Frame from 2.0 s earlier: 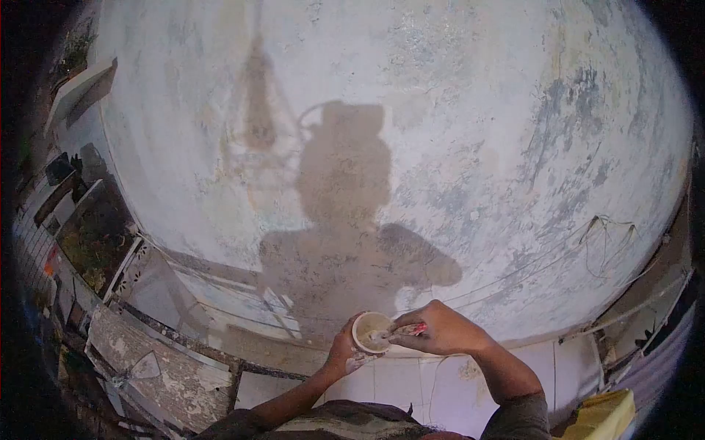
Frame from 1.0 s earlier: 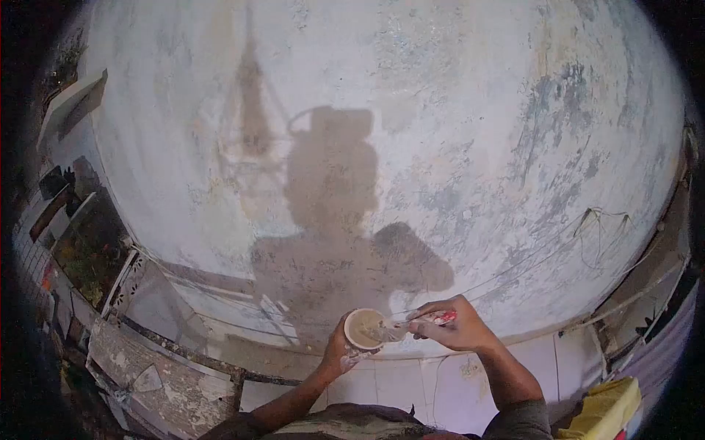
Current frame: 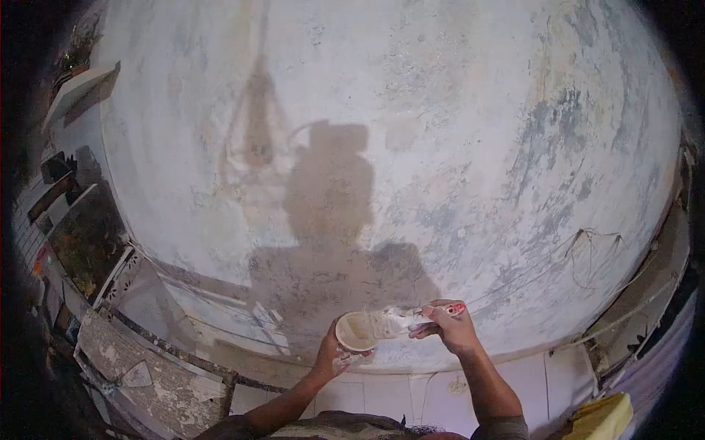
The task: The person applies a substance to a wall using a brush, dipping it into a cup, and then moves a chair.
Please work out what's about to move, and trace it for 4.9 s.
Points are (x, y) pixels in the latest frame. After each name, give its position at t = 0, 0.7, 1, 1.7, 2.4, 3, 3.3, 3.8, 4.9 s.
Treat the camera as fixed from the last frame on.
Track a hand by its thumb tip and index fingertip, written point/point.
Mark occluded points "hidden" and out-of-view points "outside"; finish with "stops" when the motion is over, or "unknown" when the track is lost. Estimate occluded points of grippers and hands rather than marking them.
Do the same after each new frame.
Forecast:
small round paint cup: (356, 333) (358, 316) (354, 316) (334, 326) (334, 327) (334, 328) (326, 330) (331, 333) (330, 336)
wide paintbrush with red handle tip: (399, 322) (418, 270) (459, 149) (428, 106) (428, 127) (411, 140) (401, 148) (413, 13) hidden
left hand: (370, 350)/(356, 319) (372, 336)/(354, 304) (369, 335)/(352, 305) (348, 341)/(331, 317) unknown
right hand: (426, 310)/(421, 313) (465, 268)/(451, 271) (516, 167)/(504, 165) (440, 115)/(438, 108) (440, 150)/(435, 131) outside (411, 172)/(406, 156) (415, 2)/outside (413, 2)/outside

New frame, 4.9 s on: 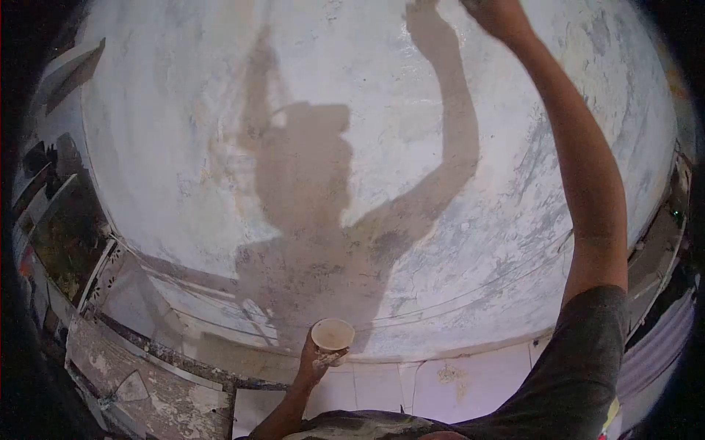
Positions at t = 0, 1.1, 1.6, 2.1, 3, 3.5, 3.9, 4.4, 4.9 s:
small round paint cup: (333, 335) (344, 337) (370, 342) (361, 329) (336, 329) (341, 331) (354, 329) (370, 326) (377, 332)
wide paintbrush with red handle tip: hidden (455, 151) (514, 48) (472, 111) outside (448, 204) (530, 15) (481, 174) (457, 292)
left hand: (347, 351)/(328, 327) (359, 349)/(341, 330) (387, 353)/(367, 333) (378, 341)/(356, 320) (353, 340)/(332, 318) (359, 344)/(337, 321) unknown
right hand: outside (463, 180)/(451, 164) (515, 53)/(512, 48) (468, 150)/(464, 133) outside (455, 212)/(451, 203) (542, 18)/(537, 11) (481, 207)/(473, 191) (467, 302)/(468, 294)

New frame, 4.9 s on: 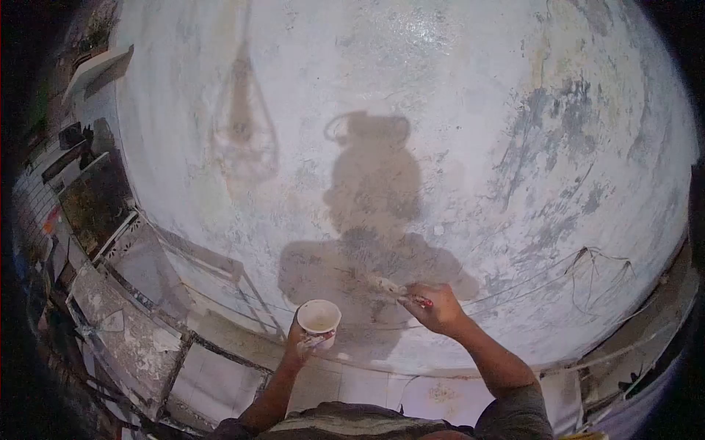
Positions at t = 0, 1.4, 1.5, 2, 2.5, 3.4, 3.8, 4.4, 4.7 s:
small round paint cup: (318, 319) (294, 321) (298, 320) (298, 319) (310, 320) (308, 318) (308, 317) (313, 318) (331, 328)
wide paintbrush with red handle tip: (393, 290) (402, 189) (424, 131) (400, 126) (414, 76) (430, 54) (423, 58) (375, 231) (354, 317)
left hand: (333, 335)/(316, 309) (306, 335)/(294, 311) (308, 334)/(296, 310) (311, 334)/(298, 309) (321, 333)/(309, 309) (315, 329)/(308, 309) (318, 329)/(306, 306) (319, 338)/(311, 308) (341, 347)/(321, 309)
right hand: (404, 304)/(408, 297) (410, 196)/(412, 188) (435, 135)/(440, 135) (426, 117)/(428, 120) (438, 78)/(441, 81) (454, 56)/(453, 56) (448, 62)/(446, 63) (416, 215)/(413, 217) (371, 305)/(372, 305)

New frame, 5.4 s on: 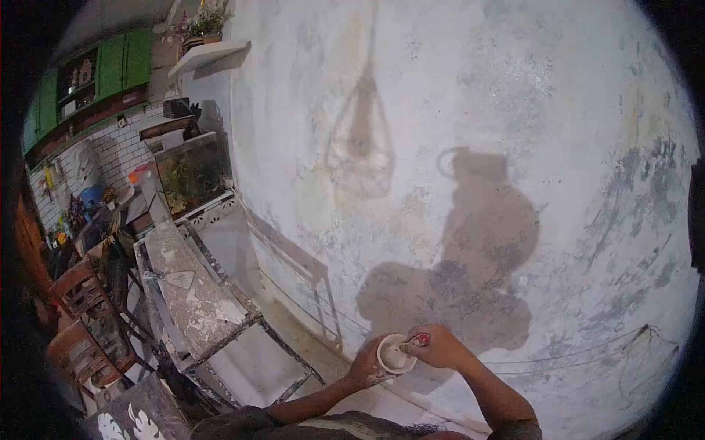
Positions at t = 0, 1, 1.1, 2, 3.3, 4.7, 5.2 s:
small round paint cup: (395, 354) (395, 354) (395, 354) (386, 343) (406, 337) (402, 337) (374, 337)
wide paintbrush with red handle tip: (405, 348) (402, 351) (403, 350) (406, 340) (434, 343) (486, 362) (466, 340)
left hand: (399, 374)/(391, 338) (398, 371)/(390, 336) (398, 371)/(391, 336) (393, 364)/(379, 325) (408, 344)/(407, 323) (407, 353)/(400, 325) (375, 339)/(370, 325)
right hand: (405, 348)/(408, 344) (420, 351)/(420, 351) (420, 347)/(416, 345) (432, 337)/(432, 329) (445, 374)/(446, 376) (477, 389)/(471, 394) (458, 357)/(457, 360)

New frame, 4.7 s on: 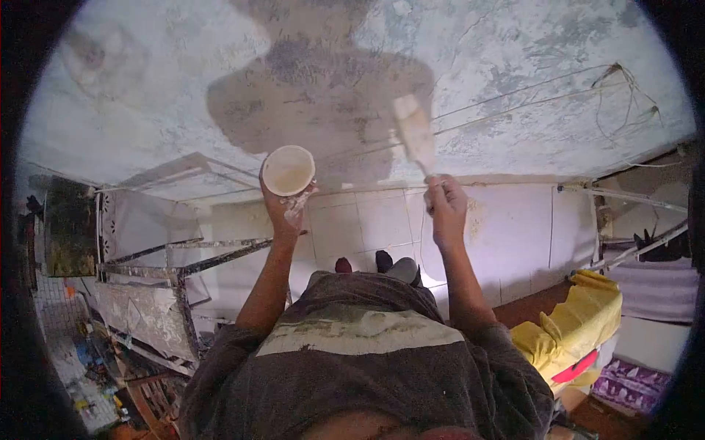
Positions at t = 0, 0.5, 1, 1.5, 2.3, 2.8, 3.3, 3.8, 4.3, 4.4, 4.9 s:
small round paint cup: (287, 172) (263, 195) (245, 208) (254, 217) (264, 216) (259, 216) (259, 221) (252, 223) (253, 215) (256, 212) (271, 204)
wide paintbrush with red handle tip: (418, 137) (379, 114) (368, 137) (377, 139) (375, 133) (367, 143) (361, 143) (377, 100) (381, 145) (380, 150) (424, 68)
left hand: (310, 185)/(275, 161) (264, 198)/(251, 185) (267, 220)/(232, 199) (265, 229)/(241, 210) (280, 226)/(248, 205) (271, 227)/(244, 206) (275, 233)/(243, 211) (268, 234)/(238, 215) (274, 227)/(238, 205) (278, 225)/(239, 201) (277, 210)/(252, 192)
right hand: (429, 181)/(425, 189) (382, 140)/(385, 143) (368, 154)/(372, 161) (376, 160)/(378, 165) (373, 155)/(374, 160) (366, 154)/(369, 162) (360, 163)/(363, 164) (375, 130)/(377, 138) (378, 163)/(380, 169) (380, 163)/(383, 172) (420, 101)/(426, 105)

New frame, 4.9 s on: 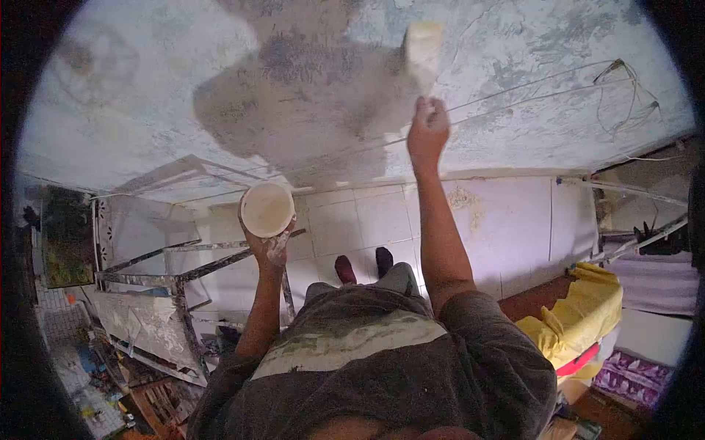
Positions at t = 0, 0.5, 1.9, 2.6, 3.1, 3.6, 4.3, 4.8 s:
small round paint cup: (267, 210) (267, 207) (275, 211) (273, 206) (277, 210) (283, 208) (290, 220) (297, 219)
wide paintbrush with red handle tip: (424, 64) (400, 124) (424, 81) (453, 39) (413, 134) (468, 49) (418, 142) (497, 48)
left hand: (273, 217)/(247, 198) (290, 218)/(250, 194) (280, 221)/(253, 199) (289, 219)/(252, 196) (293, 227)/(258, 192) (299, 221)/(263, 190) (315, 241)/(269, 206) (325, 243)/(276, 202)
right hand: (421, 99)/(427, 103) (401, 138)/(402, 151) (420, 113)/(422, 114) (465, 75)/(452, 87) (411, 153)/(411, 160) (483, 75)/(472, 92) (419, 151)/(419, 164) (511, 117)/(489, 133)

